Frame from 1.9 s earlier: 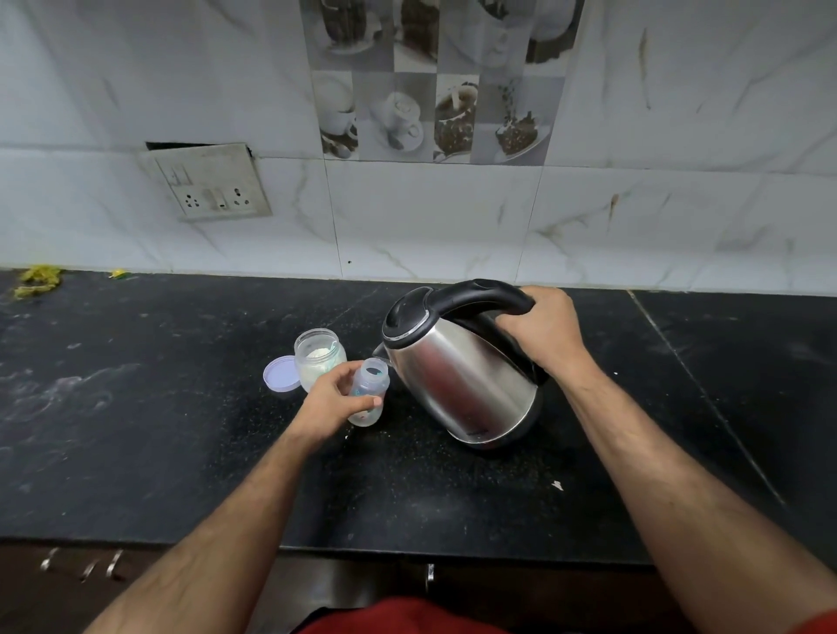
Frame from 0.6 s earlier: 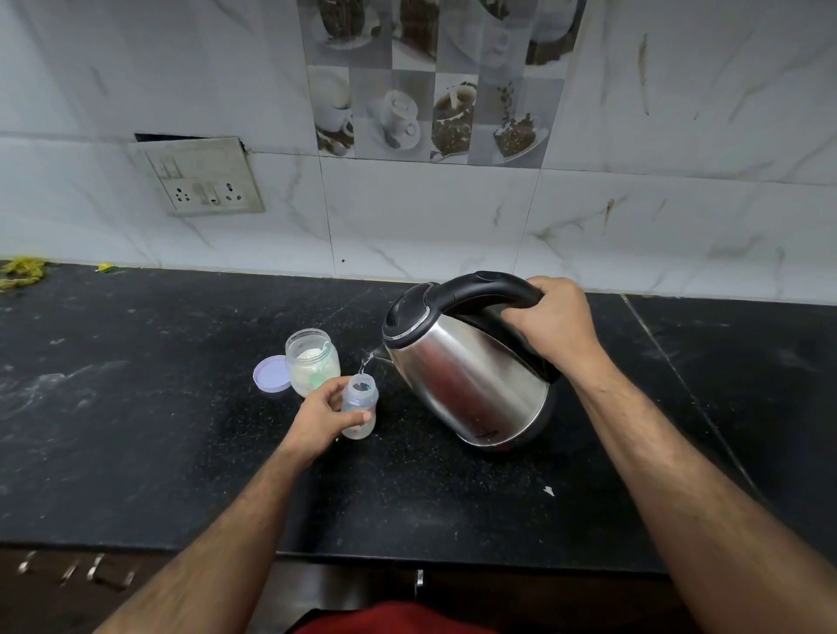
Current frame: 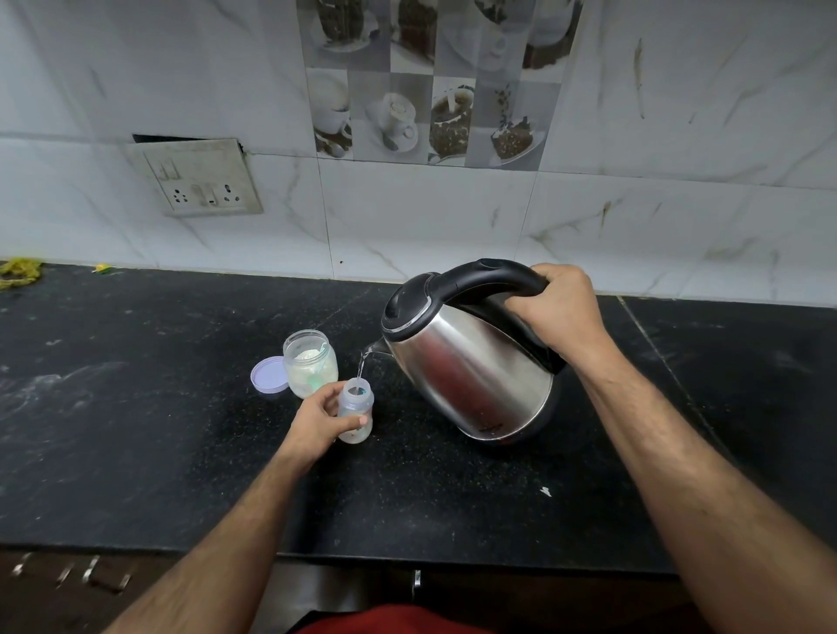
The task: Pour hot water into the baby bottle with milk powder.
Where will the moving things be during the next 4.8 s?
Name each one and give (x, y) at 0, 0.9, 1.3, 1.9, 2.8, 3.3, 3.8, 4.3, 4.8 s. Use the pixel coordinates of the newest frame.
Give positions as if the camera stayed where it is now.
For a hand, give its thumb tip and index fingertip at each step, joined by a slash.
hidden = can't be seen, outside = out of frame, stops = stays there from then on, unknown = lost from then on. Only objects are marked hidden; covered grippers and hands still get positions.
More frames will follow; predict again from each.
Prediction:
steel electric kettle with black handle: (467, 356) (469, 355) (471, 351) (474, 349) (463, 365) (454, 375) (448, 314) (426, 270) (425, 284)
translucent baby bottle: (354, 412) (352, 416) (352, 416) (350, 417) (355, 408) (357, 403) (367, 389) (379, 382) (384, 375)
left hand: (365, 428)/(356, 391) (361, 432)/(351, 394) (362, 434)/(351, 395) (361, 434)/(352, 396) (365, 424)/(356, 389) (368, 417)/(360, 381) (380, 401)/(369, 369) (391, 393)/(379, 364) (395, 386)/(382, 357)
right hand: (510, 303)/(524, 306) (513, 300)/(523, 300) (513, 295)/(524, 296) (518, 291)/(528, 294) (497, 311)/(499, 309) (485, 328)/(492, 330) (504, 270)/(513, 271) (477, 257)/(485, 251) (467, 285)/(472, 269)

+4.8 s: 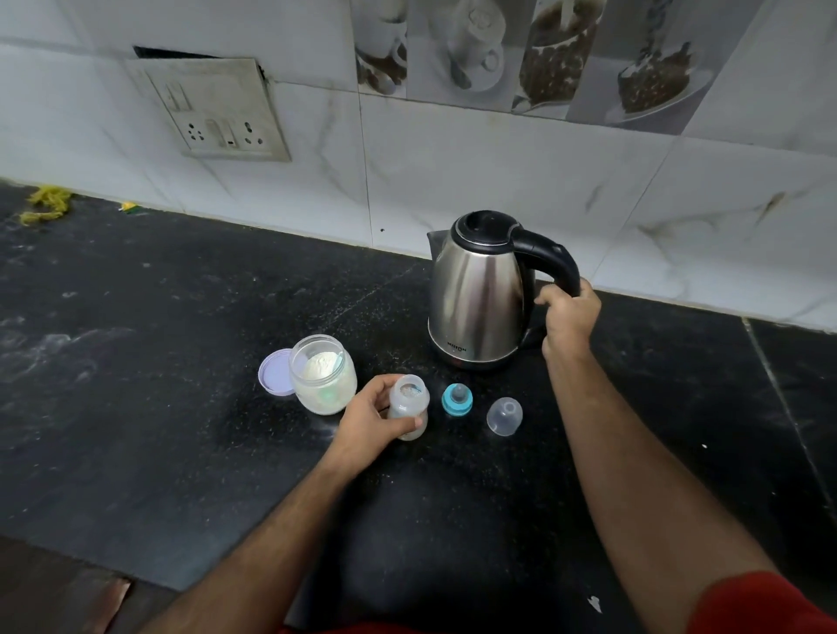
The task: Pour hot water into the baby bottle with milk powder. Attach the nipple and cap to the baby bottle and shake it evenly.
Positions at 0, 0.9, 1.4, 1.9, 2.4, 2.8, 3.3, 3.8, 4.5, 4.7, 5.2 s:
translucent baby bottle: (408, 408) (409, 412) (409, 447) (396, 476) (411, 489) (415, 494) stops
bottle nipple with blue ring: (456, 399) (456, 399) (456, 399) (450, 402) (487, 438) (442, 460) (423, 462) (419, 463) (416, 465) (423, 461) (422, 460)
left hand: (420, 426)/(409, 384) (420, 432)/(409, 389) (420, 469)/(410, 420) (409, 498)/(401, 447) (422, 512)/(417, 461) (425, 518)/(420, 464) (423, 524)/(418, 469) (422, 522)/(417, 469) (422, 521)/(417, 474) (423, 522)/(418, 476) (423, 521)/(417, 481)
right hand: (537, 299)/(549, 281) (539, 333)/(550, 310) (470, 402)/(481, 376) (452, 416)/(456, 396) (471, 458)/(489, 438) (425, 490)/(436, 444) (411, 492)/(413, 447) (416, 492)/(417, 464) (401, 484)/(430, 483) (391, 507)/(425, 456) (383, 495)/(440, 470)

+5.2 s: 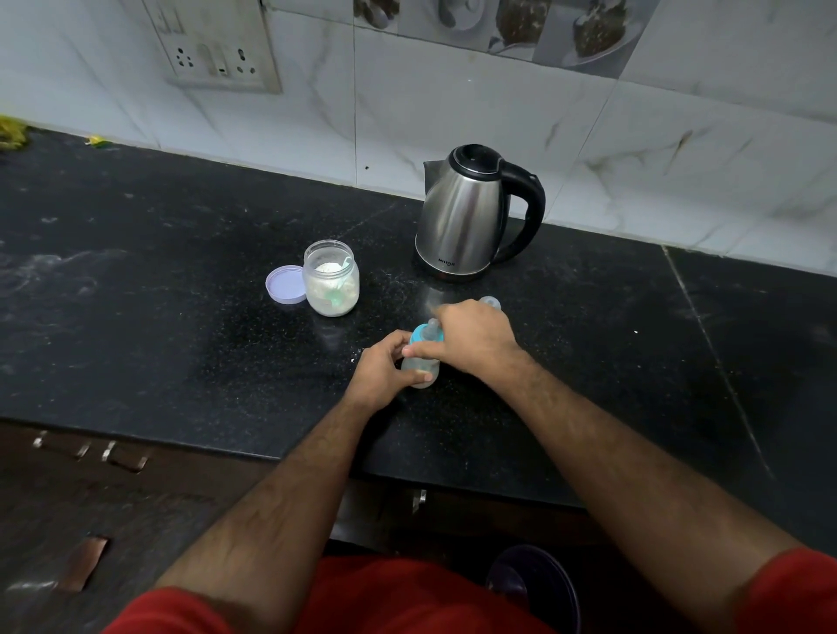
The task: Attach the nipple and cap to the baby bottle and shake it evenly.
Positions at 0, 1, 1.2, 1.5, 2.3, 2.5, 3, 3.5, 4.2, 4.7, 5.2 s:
clear plastic bottle cap: (489, 306) (489, 306) (489, 306) (489, 306) (489, 306) (489, 306) (489, 306) (489, 306) (485, 312) (476, 318) (446, 318)
right hand: (403, 349)/(445, 332) (406, 350)/(442, 331) (414, 362)/(419, 318) (413, 353)/(431, 335) (408, 350)/(429, 333) (421, 360)/(419, 333) (409, 344)/(429, 328) (406, 348)/(433, 321) (483, 323)/(507, 290) (469, 328)/(485, 313) (439, 336)/(455, 301)

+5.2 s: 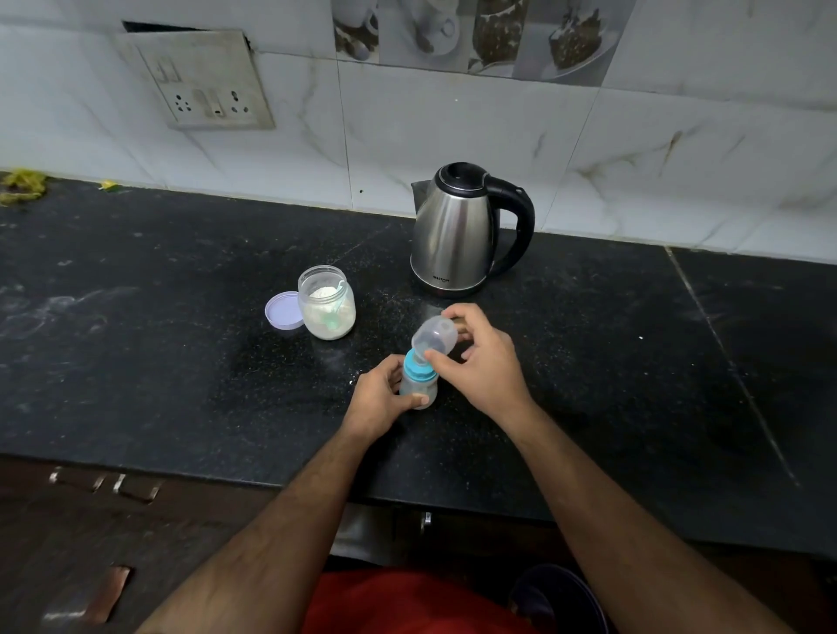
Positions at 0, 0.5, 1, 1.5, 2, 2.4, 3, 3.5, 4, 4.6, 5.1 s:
translucent baby bottle: (418, 387) (417, 388) (416, 387) (418, 388) (428, 410) (459, 437) (510, 368) (499, 408) (521, 390) (497, 444) (518, 394)
bottle nipple with blue ring: (420, 363) (419, 367) (420, 366) (420, 365) (438, 386) (485, 394) (557, 325) (531, 352) (562, 346) (520, 379) (560, 351)
clear plastic bottle cap: (434, 337) (423, 355) (422, 353) (422, 352) (444, 372) (496, 378) (571, 312) (542, 332) (575, 334) (529, 359) (571, 341)
left hand: (427, 405)/(419, 367) (428, 405)/(419, 367) (428, 404)/(418, 367) (416, 411)/(398, 369) (390, 456)/(381, 422) (406, 433)/(393, 387) (415, 434)/(395, 387) stops
right hand: (428, 356)/(441, 320) (421, 376)/(423, 341) (417, 373)/(423, 338) (413, 386)/(432, 327) (418, 409)/(441, 376) (461, 416)/(519, 352) (536, 342)/(585, 303) (522, 372)/(556, 318) (548, 362)/(574, 326) (515, 403)/(535, 345) (547, 369)/(562, 333)

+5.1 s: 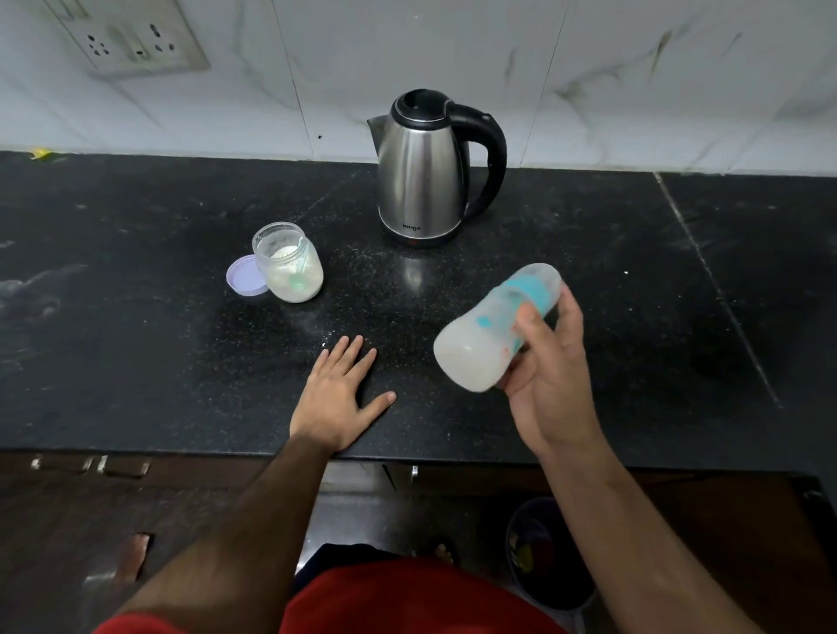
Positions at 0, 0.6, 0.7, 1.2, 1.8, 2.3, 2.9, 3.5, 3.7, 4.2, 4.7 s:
translucent baby bottle: (485, 341) (454, 382) (475, 346) (451, 376) (483, 342) (466, 385) (471, 351) (478, 344) (447, 388) (471, 352) (487, 332)
bottle nipple with blue ring: (527, 292) (480, 314) (518, 293) (487, 308) (529, 288) (491, 315) (514, 292) (521, 286) (475, 317) (509, 287) (536, 276)
clear plastic bottle cap: (539, 280) (490, 291) (530, 278) (502, 286) (544, 272) (500, 292) (528, 274) (535, 270) (486, 293) (522, 268) (551, 263)
right hand: (512, 312)/(531, 272) (472, 339)/(498, 279) (500, 315)/(523, 270) (473, 340)/(514, 273) (508, 315)/(538, 265) (484, 343)/(509, 277) (496, 318)/(523, 267) (506, 311)/(531, 261) (462, 346)/(496, 277) (497, 315)/(524, 259) (519, 300)/(543, 255)

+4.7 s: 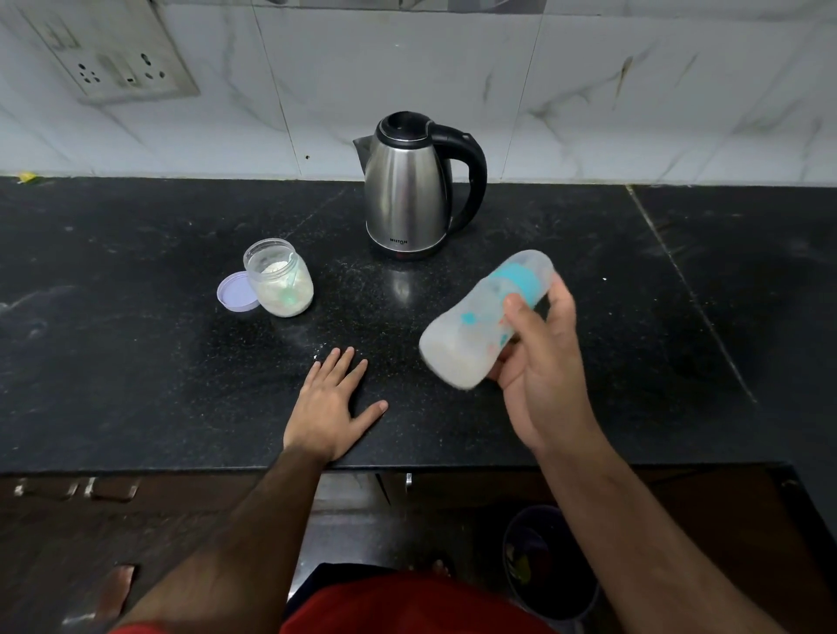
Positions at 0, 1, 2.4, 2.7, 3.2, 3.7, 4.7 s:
translucent baby bottle: (473, 335) (473, 345) (449, 379) (456, 362) (458, 371) (480, 334) (476, 340)
bottle nipple with blue ring: (517, 281) (514, 291) (476, 310) (491, 295) (487, 303) (527, 280) (502, 290)
clear plastic bottle cap: (530, 268) (529, 275) (485, 289) (503, 275) (498, 281) (542, 265) (515, 266)
left hand: (382, 399)/(362, 357) (383, 399)/(361, 358) (382, 400)/(361, 357) (381, 399)/(361, 357) (382, 400)/(362, 357) (383, 399)/(362, 357) (380, 354)/(378, 340)
right hand: (501, 303)/(523, 262) (500, 315)/(529, 266) (467, 336)/(489, 279) (484, 323)/(509, 266) (481, 331)/(505, 270) (510, 305)/(535, 258) (486, 322)/(502, 269)

